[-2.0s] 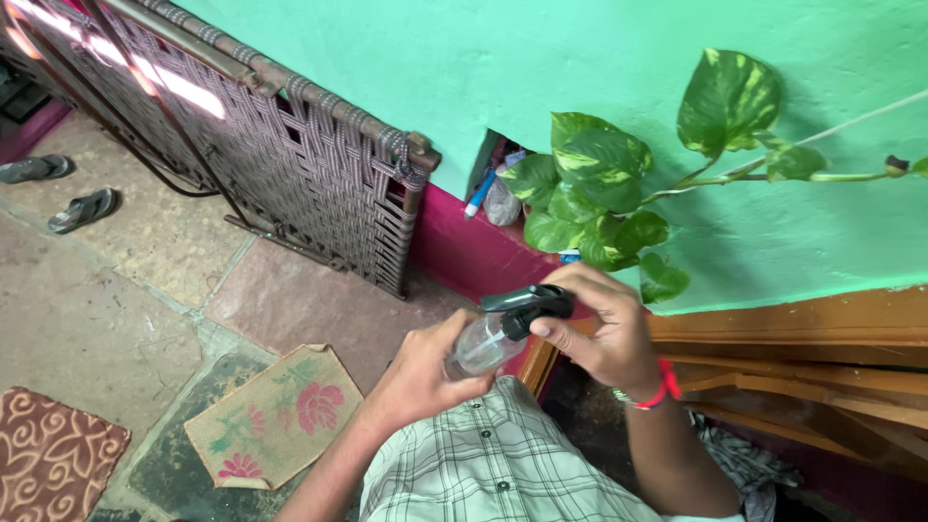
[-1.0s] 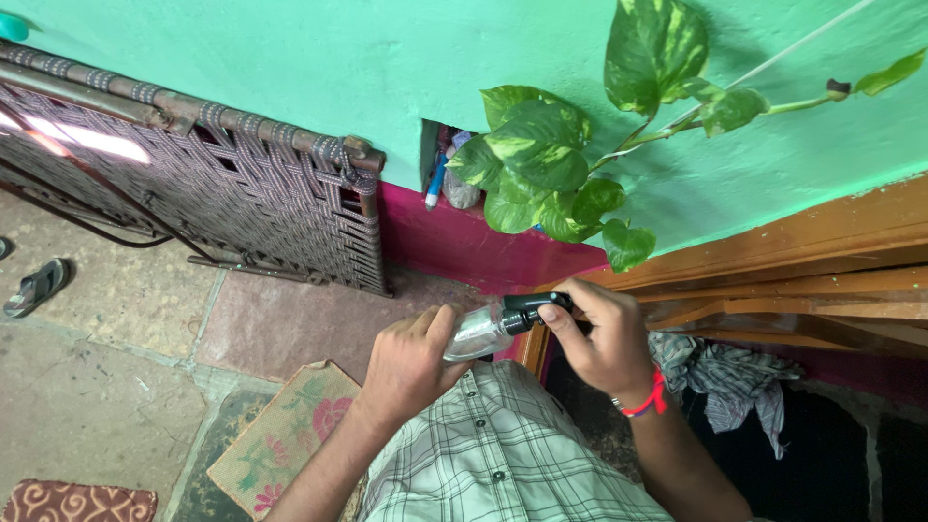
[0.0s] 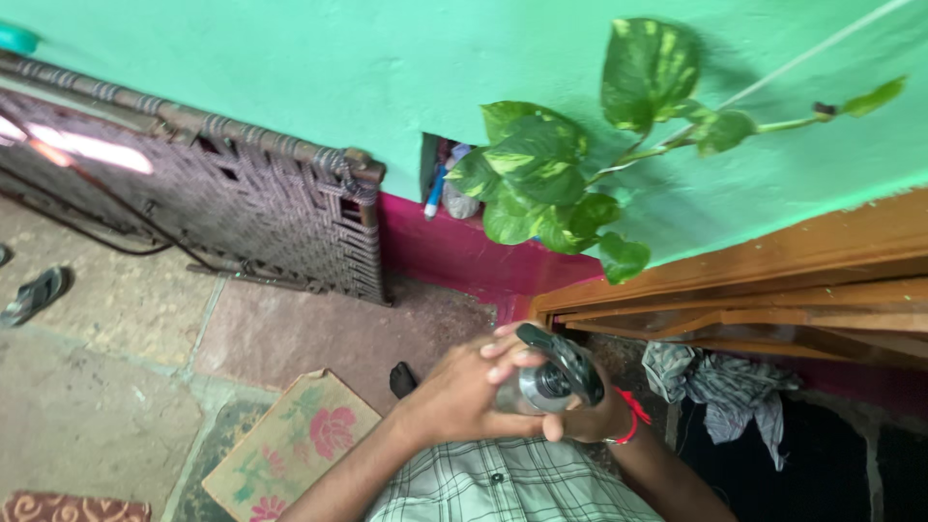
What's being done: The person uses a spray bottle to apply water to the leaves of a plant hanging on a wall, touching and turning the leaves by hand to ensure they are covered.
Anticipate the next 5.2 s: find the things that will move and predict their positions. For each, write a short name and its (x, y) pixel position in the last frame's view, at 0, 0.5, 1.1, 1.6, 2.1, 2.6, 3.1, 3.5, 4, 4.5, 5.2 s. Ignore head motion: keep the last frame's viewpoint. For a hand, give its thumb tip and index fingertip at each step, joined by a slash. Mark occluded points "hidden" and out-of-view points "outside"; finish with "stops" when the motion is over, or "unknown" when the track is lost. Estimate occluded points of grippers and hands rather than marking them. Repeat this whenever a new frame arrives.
clear spray bottle with black trigger: (542, 383) (699, 332) (693, 322) (710, 342) (694, 341) (658, 350) (627, 349) (611, 350) (585, 349) (567, 345) (574, 324)
variegated pothos plant: (558, 171) (558, 171) (571, 174) (584, 171) (583, 170) (577, 171) (573, 177) (572, 175) (570, 176) (568, 175) (563, 169)
left hand: (542, 429)/(536, 351) (576, 306)/(572, 292) (600, 273)/(603, 279) (511, 194)/(505, 208) (525, 198)/(527, 186) (522, 226)/(520, 194) (514, 241)/(515, 201) (511, 238)/(507, 189) (492, 238)/(502, 192) (494, 241)/(502, 205) (483, 235)/(496, 205)
right hand: (548, 446)/(515, 362) (694, 337)/(703, 243) (689, 324)/(665, 268) (691, 348)/(682, 282) (667, 339)/(658, 290) (643, 352)/(637, 295) (611, 347)/(615, 287) (589, 346)/(591, 297) (563, 344)/(566, 302) (547, 354)/(544, 300) (557, 326)/(559, 267)

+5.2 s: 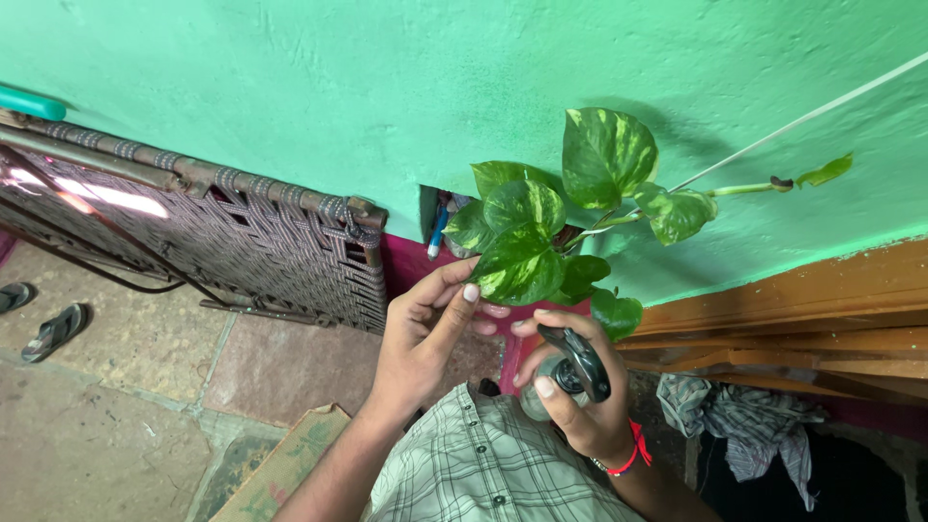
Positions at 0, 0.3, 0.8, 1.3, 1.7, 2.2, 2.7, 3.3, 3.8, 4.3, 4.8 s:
clear spray bottle with black trigger: (561, 377) (574, 378) (582, 380) (567, 388) (572, 387) (603, 406) (625, 425) (636, 418) (657, 417) (696, 408) (685, 406)
variegated pothos plant: (548, 228) (551, 228) (554, 229) (558, 227) (552, 223) (553, 222) (556, 230) (567, 237) (570, 234) (569, 230) (563, 232)
left hand: (472, 291)/(486, 260) (471, 290)/(487, 255) (472, 282)/(482, 238) (488, 300)/(497, 257) (484, 285)/(485, 240) (475, 244)/(478, 213) (519, 309)/(518, 292) (568, 307)/(538, 320) (573, 302)/(547, 322) (594, 300)/(572, 308) (587, 288)/(585, 307)
right hand: (545, 379)/(546, 320) (558, 380)/(565, 324) (563, 377)/(571, 331) (542, 386)/(550, 338) (548, 391)/(559, 337) (587, 402)/(603, 356) (605, 417)/(620, 379) (620, 412)/(627, 370) (637, 414)/(639, 372) (670, 407)/(679, 354) (654, 406)/(656, 367)

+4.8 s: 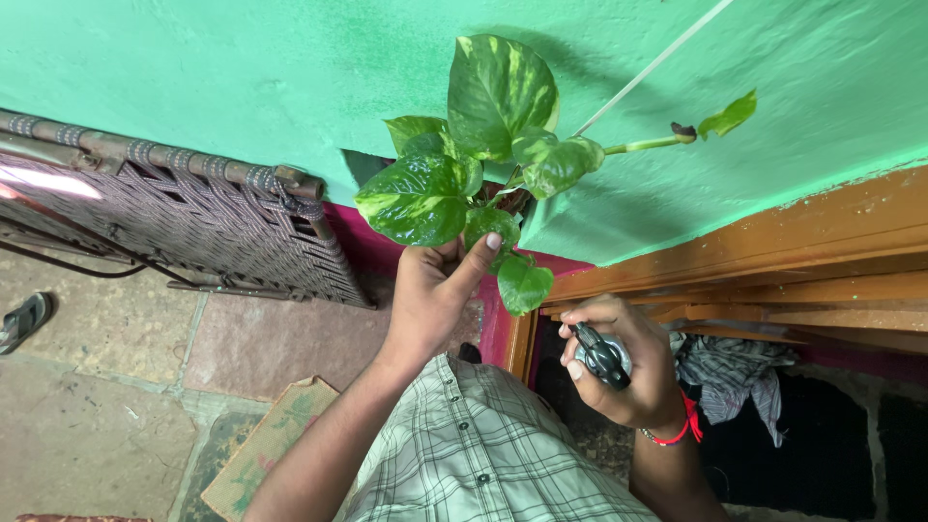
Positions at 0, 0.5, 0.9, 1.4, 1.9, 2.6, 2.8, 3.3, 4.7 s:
clear spray bottle with black trigger: (603, 357) (610, 369) (590, 377) (591, 384) (584, 381) (564, 384) (566, 385) (579, 376) (544, 360)
left hand: (493, 241)/(497, 262) (484, 246)/(487, 281) (478, 259)/(491, 255) (525, 298)/(543, 293) (509, 301)/(531, 295) (475, 297)/(518, 290) (477, 302)/(512, 295) (499, 310)/(531, 276) (452, 272)/(484, 275)
right hand: (573, 359)/(573, 318) (586, 377)/(581, 329) (568, 380)/(569, 330) (562, 380)/(569, 343) (556, 378)/(560, 342) (539, 387)/(539, 344) (537, 387)/(538, 342) (553, 374)/(559, 333) (518, 361)/(521, 323)

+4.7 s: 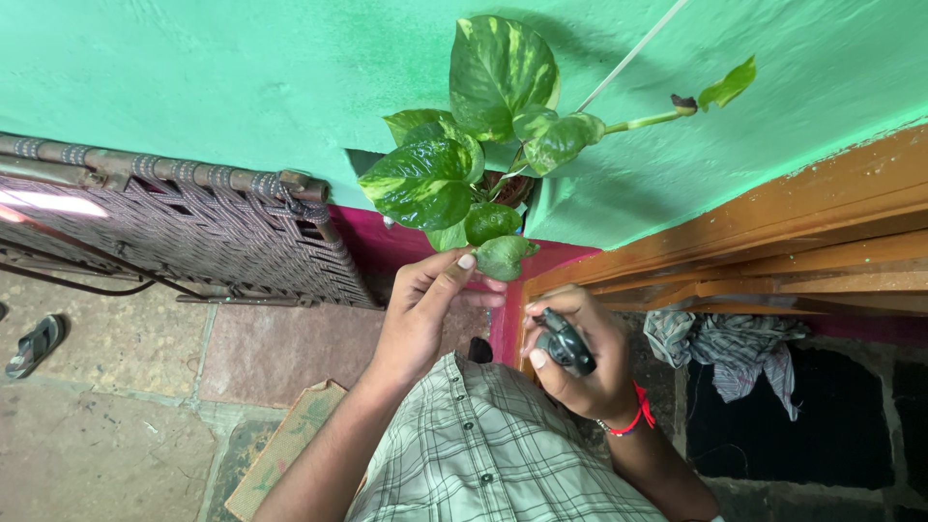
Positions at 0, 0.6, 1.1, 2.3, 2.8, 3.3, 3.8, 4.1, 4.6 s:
clear spray bottle with black trigger: (561, 344) (579, 328) (564, 318) (536, 331) (496, 342) (507, 352) (528, 340) (532, 335) (514, 351)
variegated pothos plant: (465, 168) (466, 165) (452, 159) (484, 175) (505, 186) (511, 192) (493, 186) (489, 183) (496, 187)
left hand: (466, 260)/(496, 263) (454, 254)/(486, 262) (435, 252)/(468, 259) (483, 254)/(498, 244) (478, 276)/(484, 264) (468, 276)/(476, 263) (461, 285)/(466, 258) (458, 285)/(462, 258) (464, 291)/(463, 259)
right hand: (535, 346)/(536, 308) (553, 335)/(554, 298) (538, 324)/(544, 294) (513, 335)/(527, 292) (475, 339)/(489, 311) (480, 345)/(496, 324) (502, 338)/(512, 312) (510, 338)/(519, 304) (491, 349)/(504, 327)

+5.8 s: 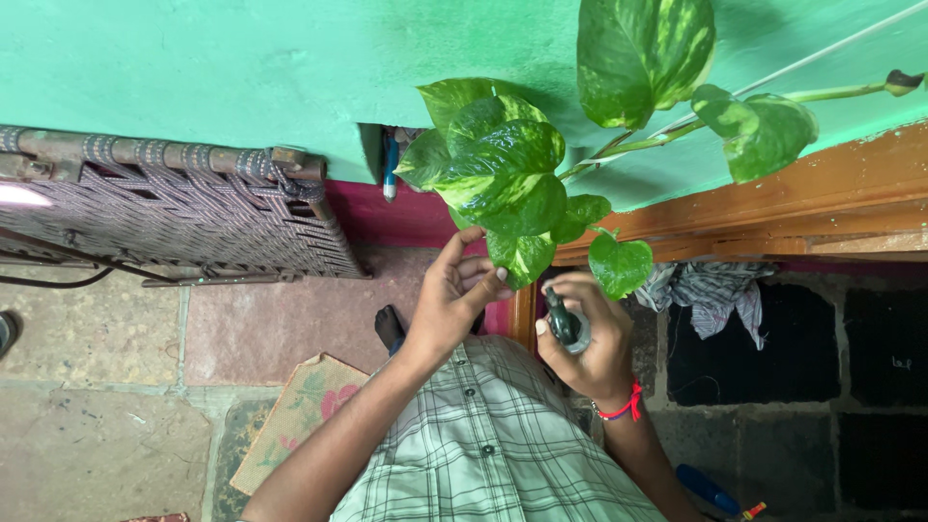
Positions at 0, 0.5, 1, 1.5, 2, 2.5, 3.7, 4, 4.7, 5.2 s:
clear spray bottle with black trigger: (566, 322) (572, 314) (571, 321) (576, 331) (579, 331) (661, 367) (807, 312) (782, 313) (802, 337) (779, 330)
variegated pothos plant: (536, 162) (536, 162) (536, 160) (534, 161) (536, 168) (536, 168) (650, 99) (632, 104) (650, 100) (619, 113)
left hand: (500, 272)/(487, 230) (497, 268)/(491, 230) (496, 264)/(491, 224) (496, 271)/(484, 222) (473, 255)/(476, 234) (474, 261)/(474, 252) (711, 206)/(780, 181) (667, 219)/(716, 196) (651, 186)/(722, 150) (614, 182)/(629, 148)
right hand: (537, 320)/(550, 301) (546, 315)/(557, 274) (544, 318)/(555, 289) (549, 331)/(555, 297) (547, 329)/(559, 291) (639, 367)/(653, 310) (754, 323)/(763, 233) (735, 320)/(727, 259) (759, 336)/(759, 261) (722, 318)/(742, 251)

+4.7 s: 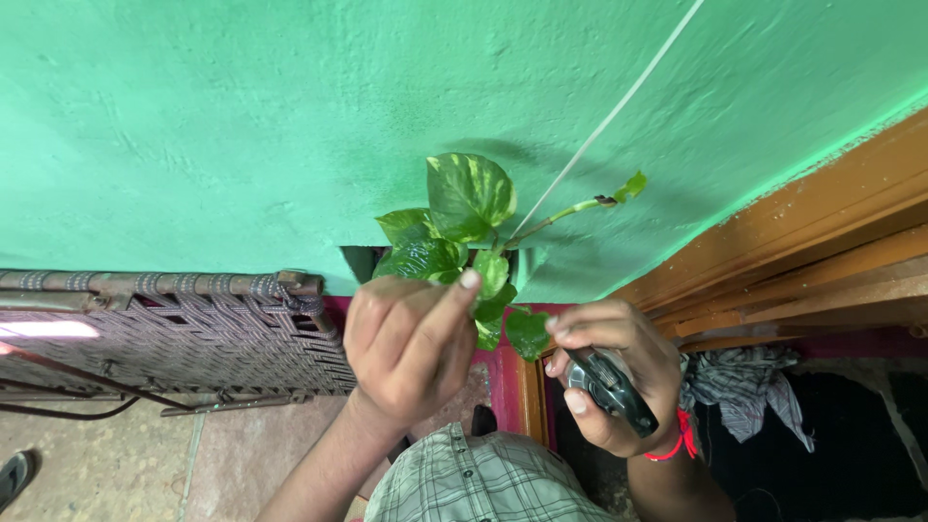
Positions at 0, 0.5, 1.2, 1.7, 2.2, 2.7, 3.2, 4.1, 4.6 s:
clear spray bottle with black trigger: (602, 386) (576, 380) (545, 392) (533, 389) (549, 382) (573, 365) (581, 350) (596, 312) (642, 296)
variegated pothos plant: (464, 238) (459, 244) (462, 246) (458, 247) (462, 245) (462, 242) (454, 244) (460, 238) (506, 209)
left hand: (465, 289)/(473, 267) (447, 288)/(453, 267) (434, 281)/(462, 305) (432, 280)/(461, 304) (434, 277)/(464, 303) (434, 277)/(460, 299) (422, 281)/(447, 302) (427, 278)/(431, 272) (543, 244)/(533, 203)
right hand: (571, 387)/(569, 333) (542, 376)/(542, 326) (513, 385)/(517, 334) (499, 385)/(503, 335) (517, 377)/(523, 325) (535, 355)/(544, 314) (547, 343)/(554, 302) (561, 303)/(573, 273) (605, 287)/(627, 241)

